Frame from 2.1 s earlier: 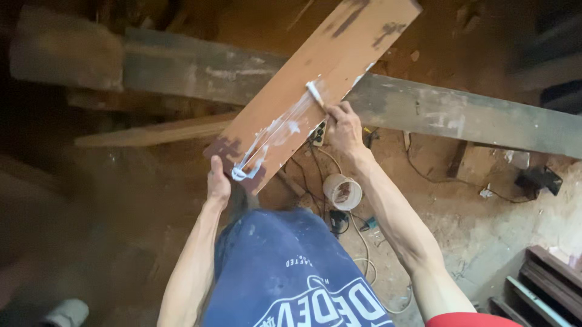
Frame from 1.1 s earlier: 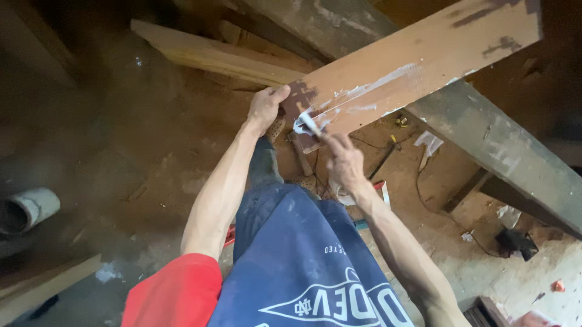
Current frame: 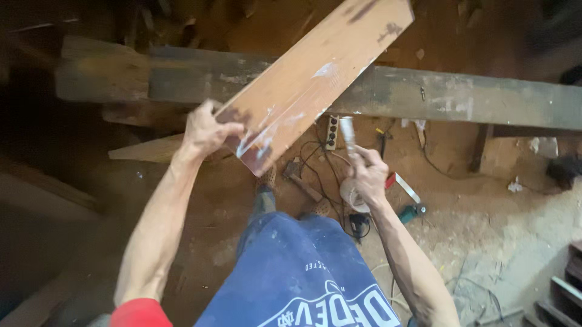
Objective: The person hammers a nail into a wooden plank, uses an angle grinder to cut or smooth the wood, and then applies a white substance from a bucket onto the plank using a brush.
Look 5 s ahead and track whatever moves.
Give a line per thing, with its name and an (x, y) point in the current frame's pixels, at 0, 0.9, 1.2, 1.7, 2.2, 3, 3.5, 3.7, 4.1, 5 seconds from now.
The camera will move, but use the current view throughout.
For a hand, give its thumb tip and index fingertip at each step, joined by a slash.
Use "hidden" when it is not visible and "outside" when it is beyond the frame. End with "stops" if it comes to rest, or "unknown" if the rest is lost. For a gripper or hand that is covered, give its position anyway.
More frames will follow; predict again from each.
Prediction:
wide brown wooden plank: (314, 77) (336, 73) (340, 78) (339, 81) (343, 82) (340, 82) (344, 73) (347, 77) (347, 78) (351, 74)
thin wooden applicator stick with white tip: (351, 147) (335, 156) (319, 153) (295, 162) (302, 158) (301, 158) (310, 143) (318, 142) (309, 153) (293, 174)
left hand: (242, 131)/(226, 114) (295, 176)/(291, 165) (298, 172)/(266, 171) (297, 172)/(274, 166) (299, 172)/(277, 164) (303, 178)/(290, 173) (303, 180)/(295, 174) (302, 180)/(295, 173) (305, 181)/(296, 174) (301, 181)/(288, 177)
right hand: (354, 155)/(353, 148) (339, 162)/(336, 155) (323, 159)/(318, 152) (310, 169)/(298, 163) (314, 165)/(304, 160) (310, 169)/(303, 159) (319, 156)/(313, 147) (321, 154)/(317, 147) (324, 162)/(314, 153) (308, 173)/(301, 166)

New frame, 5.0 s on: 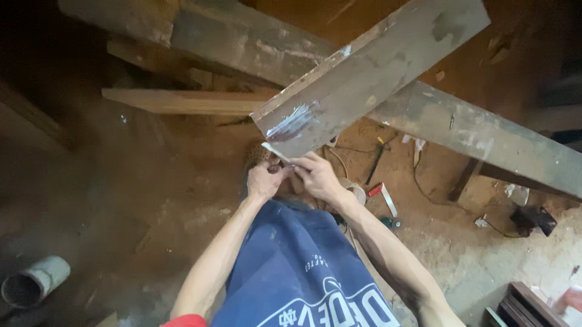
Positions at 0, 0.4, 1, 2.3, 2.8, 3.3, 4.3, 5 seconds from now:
wide brown wooden plank: (371, 75) (370, 73) (365, 72) (376, 79) (372, 76) (373, 76) (346, 65) (305, 94)
thin wooden applicator stick with white tip: (286, 160) (345, 130) (384, 103) (356, 129) (410, 142) (428, 179) (471, 148) (375, 168)
left hand: (292, 170)/(279, 162) (293, 168)/(279, 162) (291, 167)/(278, 161) (296, 169)/(288, 167) (314, 162)/(321, 143) (340, 115)/(349, 98) (324, 89)/(313, 66) (285, 104)/(259, 79)
right hand: (302, 163)/(296, 154) (337, 138)/(334, 128) (348, 119)/(347, 109) (334, 136)/(331, 126) (356, 151)/(354, 143) (381, 170)/(378, 164) (424, 150)/(429, 158) (354, 143)/(382, 140)

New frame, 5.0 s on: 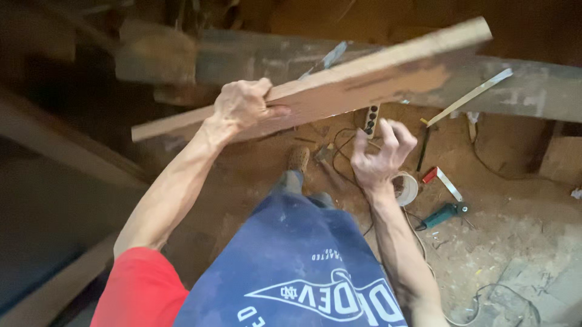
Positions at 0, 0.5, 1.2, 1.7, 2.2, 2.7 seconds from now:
wide brown wooden plank: (305, 100) (270, 141) (280, 132) (281, 103) (257, 157) (249, 168)
left hand: (288, 114)/(262, 99) (285, 150)/(282, 146) (206, 217)/(205, 223) (217, 223)/(216, 226) (220, 226)/(215, 229) (198, 234)/(196, 236)
right hand: (360, 131)/(384, 121) (309, 150)/(322, 140) (323, 144)/(336, 135) (325, 125)/(335, 121) (285, 156)/(300, 150) (272, 173)/(280, 155)

